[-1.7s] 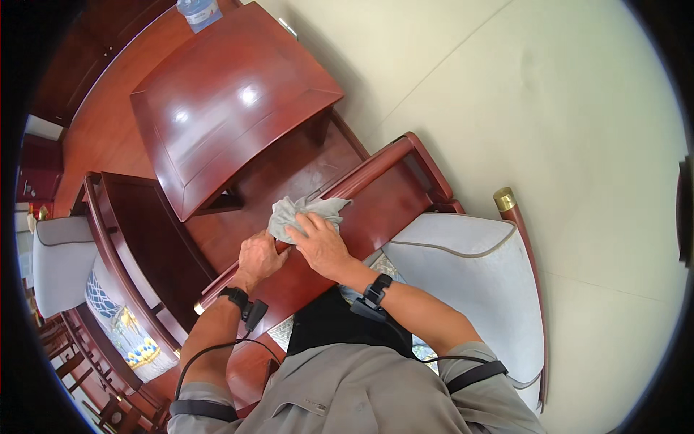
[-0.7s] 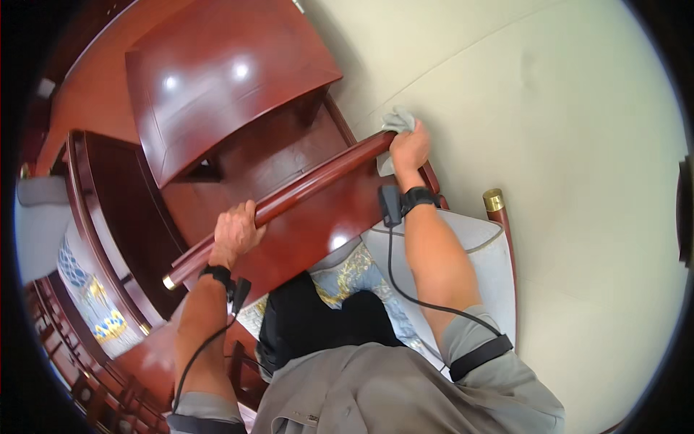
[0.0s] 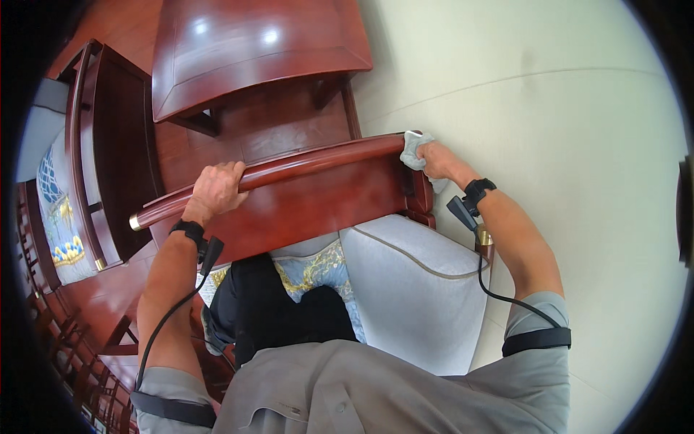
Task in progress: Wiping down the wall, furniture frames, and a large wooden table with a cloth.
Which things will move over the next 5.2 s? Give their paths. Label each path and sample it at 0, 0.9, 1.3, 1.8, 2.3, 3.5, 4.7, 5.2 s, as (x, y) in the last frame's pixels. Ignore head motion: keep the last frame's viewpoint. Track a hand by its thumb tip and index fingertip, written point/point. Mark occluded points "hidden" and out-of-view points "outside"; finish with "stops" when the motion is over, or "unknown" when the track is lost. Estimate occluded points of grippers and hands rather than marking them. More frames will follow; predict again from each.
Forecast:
light grey cleaning cloth: (418, 152) (383, 181) (350, 191) (360, 184) (396, 173) (307, 195) (334, 143) (300, 157)
left hand: (245, 189)/(238, 174) (251, 187)/(243, 171) (254, 189)/(249, 174) (249, 192)/(242, 175) (251, 192)/(243, 175) (255, 191)/(242, 172) (261, 188)/(253, 160) (314, 186)/(314, 152)
right hand: (429, 164)/(422, 159) (401, 177)/(391, 170) (364, 199)/(375, 178) (348, 183)/(366, 171) (397, 167)/(415, 166) (304, 189)/(304, 173) (333, 168)/(336, 148) (341, 185)/(347, 174)

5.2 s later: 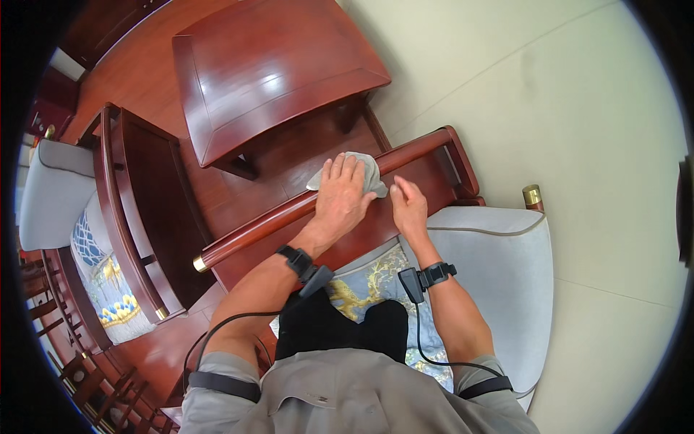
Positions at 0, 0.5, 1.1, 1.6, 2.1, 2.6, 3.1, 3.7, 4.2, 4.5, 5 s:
light grey cleaning cloth: (352, 171) (347, 179) (227, 245) (242, 238) (327, 194) (362, 185) (374, 151) (377, 163) (303, 200) (260, 223) (207, 250)
left hand: (370, 195)/(364, 164) (359, 194)/(360, 163) (237, 260)/(228, 231) (258, 255)/(244, 222) (344, 209)/(332, 182) (377, 190)/(367, 165) (389, 129)/(385, 133) (385, 162)/(386, 161) (303, 207)/(313, 198) (262, 230)/(268, 224) (218, 254)/(219, 251)
right hand: (392, 189)/(394, 178) (383, 163)/(389, 149) (352, 148)/(360, 152) (401, 123)/(407, 132) (398, 127)/(401, 138) (396, 129)/(397, 137) (401, 127)/(406, 124) (404, 129)/(405, 130) (408, 127)/(408, 130) stops

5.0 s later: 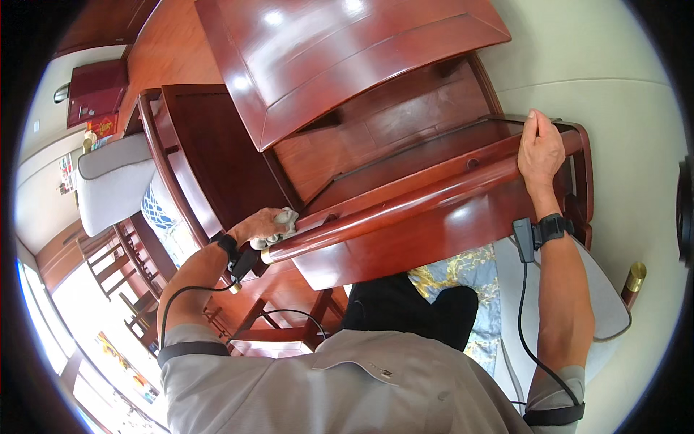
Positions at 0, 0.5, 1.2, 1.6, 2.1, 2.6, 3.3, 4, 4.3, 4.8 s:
light grey cleaning cloth: (279, 225) (387, 185) (517, 118) (492, 131) (404, 162) (419, 223) (309, 252) (404, 249) (453, 227) (348, 266)
left hand: (291, 230)/(293, 223) (398, 188)/(400, 174) (531, 105)/(531, 118) (518, 130)/(515, 135) (402, 136)/(414, 147) (423, 253)/(444, 233) (314, 262)/(302, 243) (398, 270)/(414, 245) (448, 254)/(473, 232) (346, 284)/(362, 269)
right hand: (532, 114)/(533, 113) (531, 114)/(530, 115) (516, 119)/(520, 136) (515, 116)/(519, 134) (523, 111)/(527, 132) (523, 103)/(526, 119) (528, 101)/(530, 114) (522, 100)/(525, 115) (525, 103)/(528, 117) (529, 103)/(530, 118)

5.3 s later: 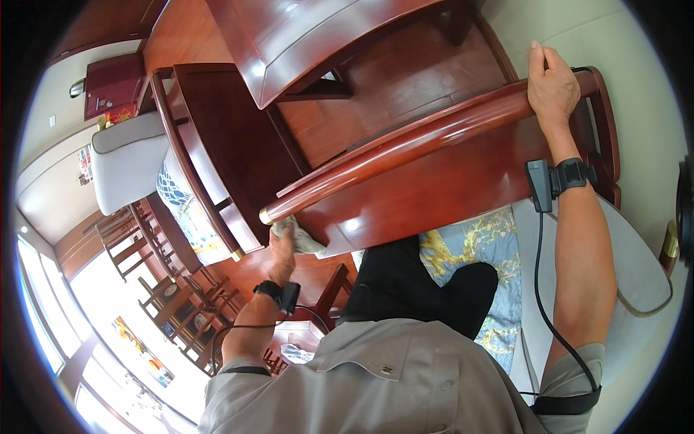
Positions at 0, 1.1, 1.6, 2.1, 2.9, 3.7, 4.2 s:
light grey cleaning cloth: (297, 235) (315, 254) (416, 237) (444, 211) (367, 237) (478, 211) (415, 205)
left hand: (287, 224)/(285, 219) (303, 243)/(314, 241) (415, 224)/(417, 225) (435, 201)/(437, 169) (394, 154)/(382, 113) (273, 58)/(336, 43) (278, 63)/(342, 40)
right hand: (532, 42)/(537, 60) (540, 38)/(536, 44) (419, 260)/(435, 226) (449, 215)/(452, 199) (369, 233)/(365, 227) (477, 216)/(480, 199) (422, 225)/(425, 211)

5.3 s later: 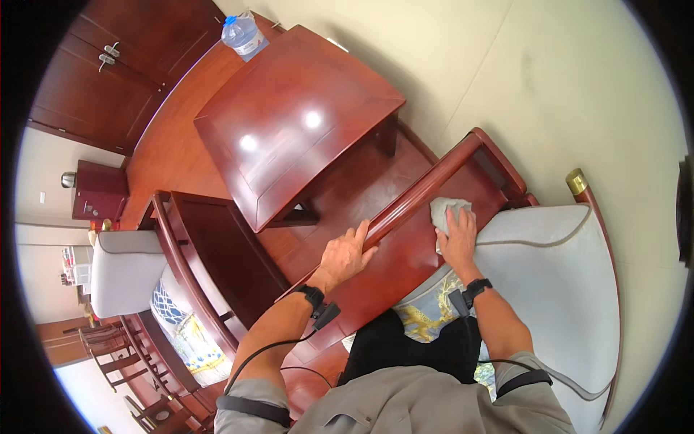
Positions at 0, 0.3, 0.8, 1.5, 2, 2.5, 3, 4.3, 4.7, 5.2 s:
light grey cleaning cloth: (448, 215) (444, 212) (443, 216) (446, 213) (451, 201) (378, 263) (378, 268) (343, 301) (238, 317) (271, 342)
left hand: (372, 251)/(361, 219) (368, 258)/(359, 225) (333, 286)/(330, 252) (343, 278)/(337, 244) (352, 266)/(342, 239) (359, 265)/(342, 239) (248, 344)/(227, 335) (259, 334)/(239, 329) (296, 403)/(296, 399) outside/(346, 431)
right hand: (439, 232)/(448, 207) (437, 228)/(447, 207) (433, 234)/(444, 212) (437, 227)/(447, 205) (448, 215)/(454, 196) (368, 278)/(368, 259) (373, 278)/(376, 259) (351, 314)/(345, 298) (244, 319)/(231, 312) (273, 341)/(267, 343)

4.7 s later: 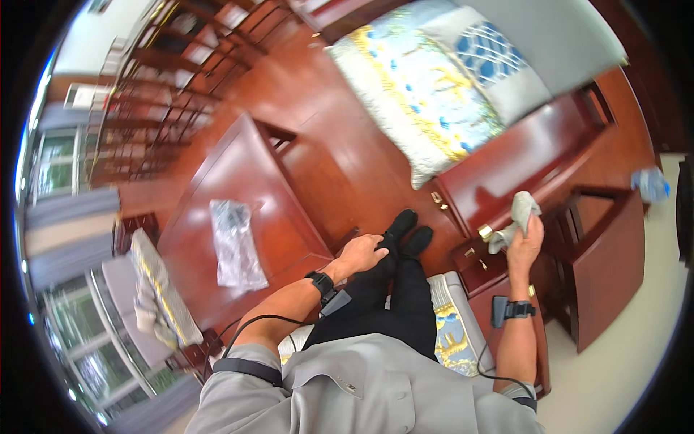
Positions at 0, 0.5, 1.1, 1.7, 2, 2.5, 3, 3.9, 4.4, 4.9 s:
light grey cleaning cloth: (517, 218) (465, 226) (327, 249) (255, 268) (279, 263) (298, 247) (298, 247) (295, 242) (253, 280) (277, 255)
clear plastic bag with dark items inside: (236, 245) (236, 245) (236, 245) (236, 245) (236, 245) (248, 236) (238, 225) (232, 231) (238, 236) (238, 236)
left hand: (385, 252)/(380, 240) (313, 282)/(309, 275) (291, 310)/(290, 307) (261, 308)/(255, 305) (250, 278)/(231, 265) (267, 277)/(248, 258) (235, 250)/(223, 234) (216, 261)/(210, 253) (232, 279)/(220, 276) (231, 279)/(219, 275)
right hand: (516, 228)/(524, 212) (468, 231)/(461, 217) (329, 246)/(320, 240) (255, 268)/(249, 260) (280, 262)/(279, 252) (302, 261)/(298, 241) (300, 260)/(299, 243) (296, 252)/(297, 236) (255, 292)/(247, 280) (285, 265)/(275, 249)

